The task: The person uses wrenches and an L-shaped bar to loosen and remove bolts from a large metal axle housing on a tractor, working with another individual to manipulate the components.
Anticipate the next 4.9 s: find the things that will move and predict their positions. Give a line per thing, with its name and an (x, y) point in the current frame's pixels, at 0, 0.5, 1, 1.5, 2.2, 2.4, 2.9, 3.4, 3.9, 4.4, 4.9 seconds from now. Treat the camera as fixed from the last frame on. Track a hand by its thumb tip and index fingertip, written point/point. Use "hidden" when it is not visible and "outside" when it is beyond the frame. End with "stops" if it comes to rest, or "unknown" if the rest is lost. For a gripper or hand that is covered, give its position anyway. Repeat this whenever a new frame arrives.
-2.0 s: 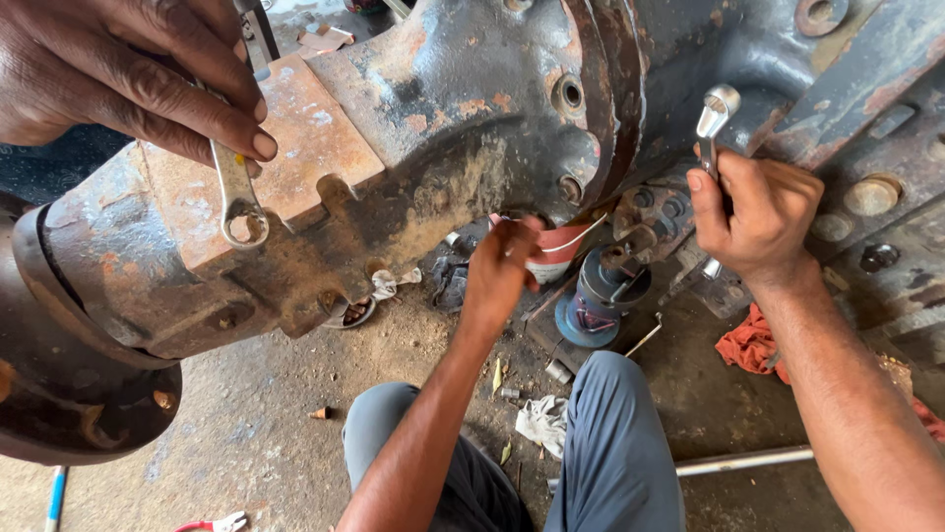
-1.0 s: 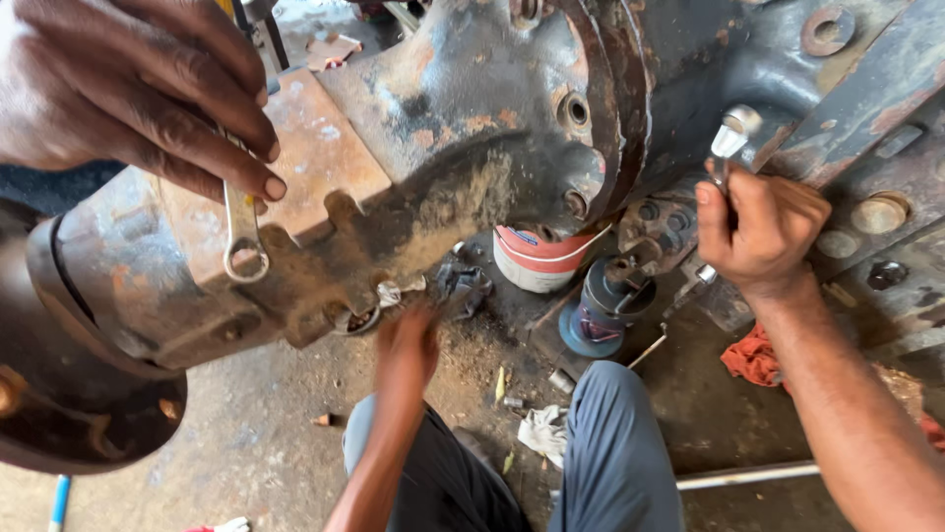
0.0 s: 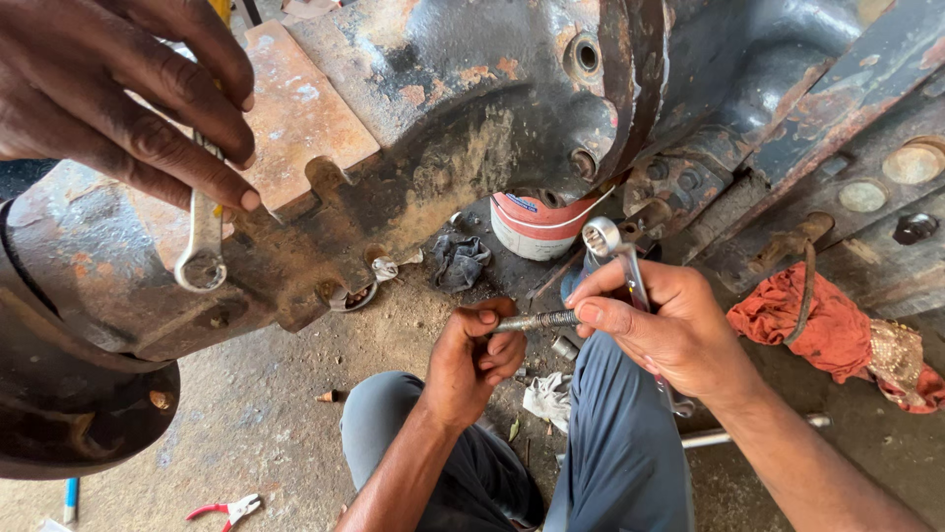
double-ended ring spanner: (644, 318) (660, 311) (661, 317) (671, 291) (714, 305) (708, 311) (671, 325) (626, 338) (620, 327) (624, 322) (626, 347)
long threaded bolt: (529, 321) (542, 313) (554, 322) (570, 309) (602, 101) (627, 86) (650, 56) (661, 78) (656, 21) (689, 27) (654, 14)
left hand: (488, 313)/(484, 341) (498, 315)/(491, 338) (509, 324)/(510, 346) (529, 316)/(520, 325) (535, 127)/(518, 132) (548, 115)/(525, 119) (603, 79)/(552, 82) (607, 88)/(571, 101) (595, 54)/(568, 81) (631, 49)/(598, 54) (602, 60)/(581, 50)
right hand: (594, 305)/(578, 298) (607, 307)/(595, 297) (623, 289)/(602, 295) (620, 272)/(612, 279) (678, 258)/(672, 304) (670, 266)/(666, 311) (633, 284)/(633, 330) (597, 286)/(593, 328) (638, 280)/(629, 283) (637, 263)/(636, 280) (625, 312)/(610, 329)

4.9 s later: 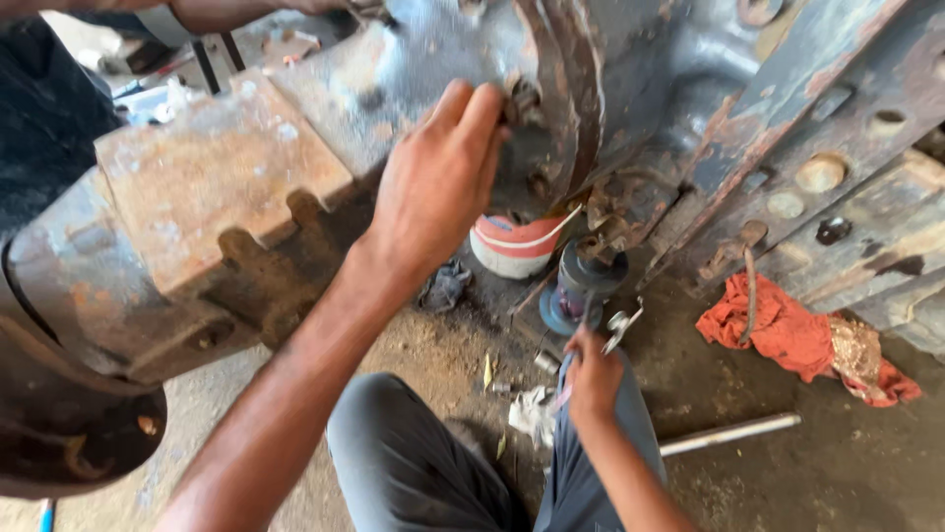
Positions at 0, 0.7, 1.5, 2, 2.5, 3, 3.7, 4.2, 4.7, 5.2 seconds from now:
double-ended ring spanner: (588, 366) (583, 330) (561, 324) (543, 329) (546, 359) (547, 365) (562, 359) (557, 341) (515, 330) (511, 348)
long threaded bolt: (515, 105) (481, 128) stops
long threaded bolt: (588, 313) (522, 289) (470, 265) (467, 278) (461, 269) (464, 247) (479, 239) (485, 239) (485, 238) (501, 246)
left hand: (507, 123)/(488, 115) (508, 276)/(502, 266) (442, 270)/(452, 273) (460, 282)/(458, 280) (449, 273)/(452, 273) (439, 256)/(455, 252) (493, 240)/(496, 263) (487, 245)/(482, 234) (477, 238)/(489, 250) (489, 253)/(488, 265)
right hand: (584, 333)/(572, 350) (554, 320)/(551, 320) (541, 288)/(527, 259) (512, 315)/(499, 260) (505, 364)/(480, 310) (522, 339)/(498, 315) (537, 329)/(514, 311) (540, 305)/(516, 280) (536, 256)/(508, 265) (519, 247)/(506, 241)

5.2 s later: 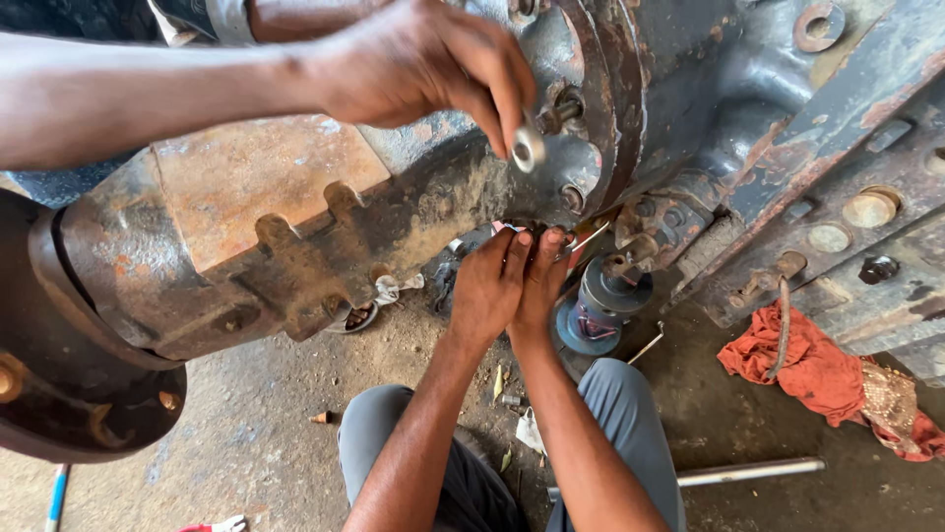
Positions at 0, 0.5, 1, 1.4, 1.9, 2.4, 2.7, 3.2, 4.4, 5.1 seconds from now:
double-ended ring spanner: (530, 337) (524, 353) (526, 367) (543, 339) (560, 328) (568, 334) (568, 329) (569, 327) (572, 341) (525, 322)
long threaded bolt: (534, 232) (511, 229) (511, 225) (511, 222) (511, 218) hidden hidden hidden hidden hidden
left hand: (523, 237)/(519, 250) (513, 234)/(504, 235) (505, 220)/(515, 245) (508, 220)/(518, 251) (516, 218)/(506, 218) (506, 222)/(503, 217) (509, 209)/(506, 220) (509, 218)/(509, 216) (510, 232)/(506, 237) (453, 251)/(464, 239)
right hand: (554, 235)/(539, 229) (524, 286)/(531, 286) (537, 321)/(529, 330) (542, 344)/(528, 338) (556, 333)/(542, 321) (563, 338)/(551, 324) (561, 333)/(548, 321) (563, 331)/(552, 320) (566, 345)/(555, 332) (533, 318)/(529, 300)

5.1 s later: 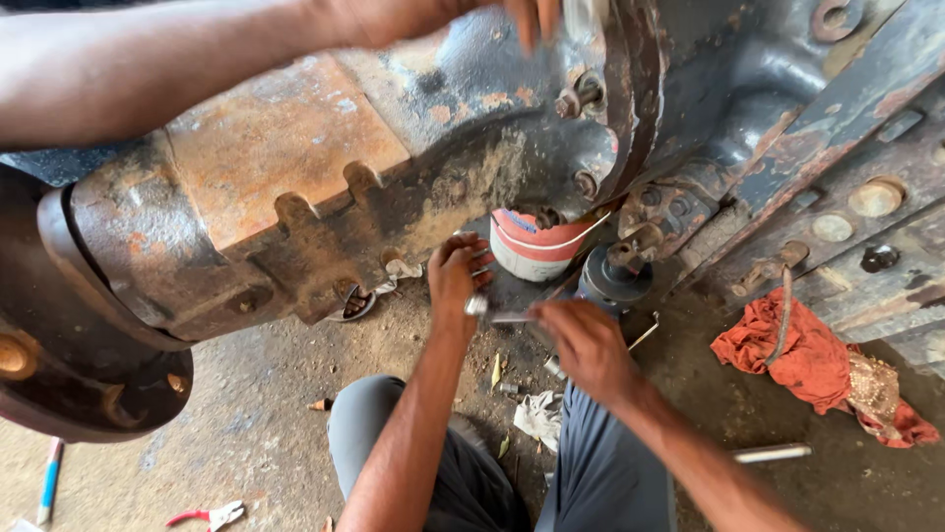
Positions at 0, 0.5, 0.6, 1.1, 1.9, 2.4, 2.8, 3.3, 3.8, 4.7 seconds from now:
double-ended ring spanner: (543, 319) (556, 335) (556, 338) (559, 334) (549, 328) (558, 308) (560, 329) (562, 326) (561, 327) (584, 325)
left hand: (467, 248)/(478, 236) (494, 243)/(512, 241) (494, 241)/(515, 242) (504, 243)/(514, 237) (523, 221)/(532, 247) (535, 207)/(545, 236) (525, 216)/(536, 237) (518, 206)/(532, 236) (515, 206)/(527, 231) (525, 236)/(533, 235)
right hand: (551, 315)/(547, 297) (555, 342)/(547, 328) (557, 349)/(547, 334) (547, 332)/(536, 290) (541, 334)/(536, 336) (556, 309)/(546, 305) (552, 331)/(544, 328) (556, 324)/(548, 322) (552, 330)/(546, 326) (564, 310)/(563, 302)

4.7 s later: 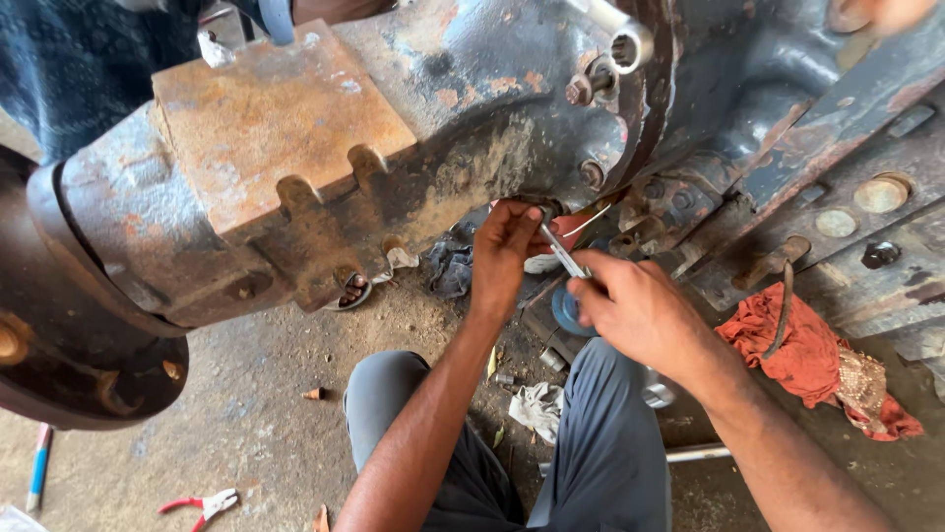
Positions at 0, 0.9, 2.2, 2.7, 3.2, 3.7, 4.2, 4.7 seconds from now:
double-ended ring spanner: (598, 300) (565, 283) (577, 283) (577, 265) (509, 252) (477, 228) (508, 247) (572, 259)
long threaded bolt: (543, 213) (535, 204) (531, 200) (524, 187) (521, 183) (521, 188) (516, 181) (509, 182)
left hand: (533, 214)/(541, 213) (524, 208)/(530, 202) (519, 203)/(525, 198) (512, 191)/(520, 190) (506, 189)/(510, 189) (504, 194)/(506, 186) (503, 183)/(505, 180) (502, 186)/(511, 189)
right hand: (577, 285)/(575, 278) (558, 289)/(565, 294) (561, 278)/(557, 264) (573, 269)/(568, 257) (513, 256)/(514, 251) (495, 239)/(495, 242) (524, 266)/(529, 261) (562, 257)/(555, 232)

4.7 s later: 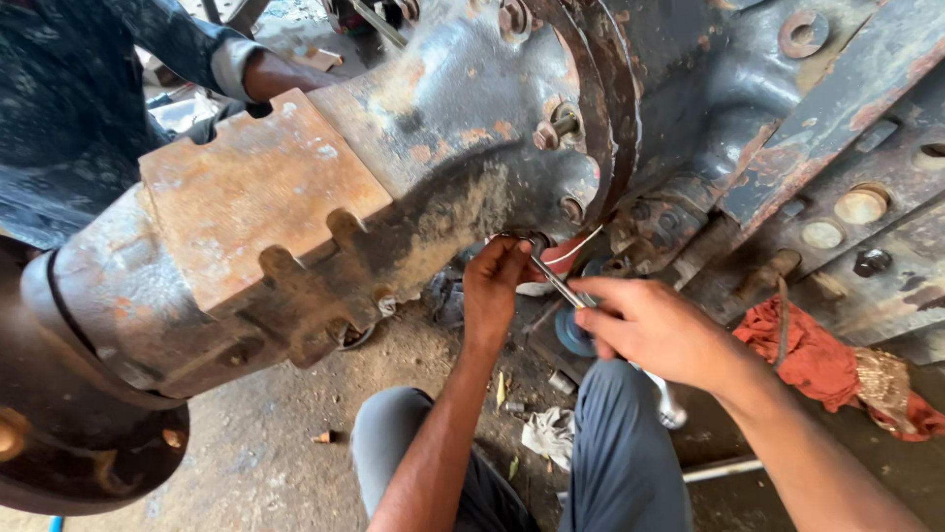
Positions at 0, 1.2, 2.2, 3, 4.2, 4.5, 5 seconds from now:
double-ended ring spanner: (598, 322) (600, 331) (531, 292) (584, 345) (562, 333) (536, 324) (539, 329)
left hand: (527, 247)/(535, 250) (531, 252)/(541, 256) (532, 256)/(535, 249) (536, 254)/(546, 255) (545, 264)/(546, 262) (543, 263)/(546, 276) (533, 255)/(542, 264)
right hand: (587, 320)/(580, 294) (592, 333)/(587, 311) (516, 305)/(522, 308) (574, 356)/(573, 355) (548, 349)/(545, 344) (512, 330)/(516, 321) (536, 359)/(528, 351)

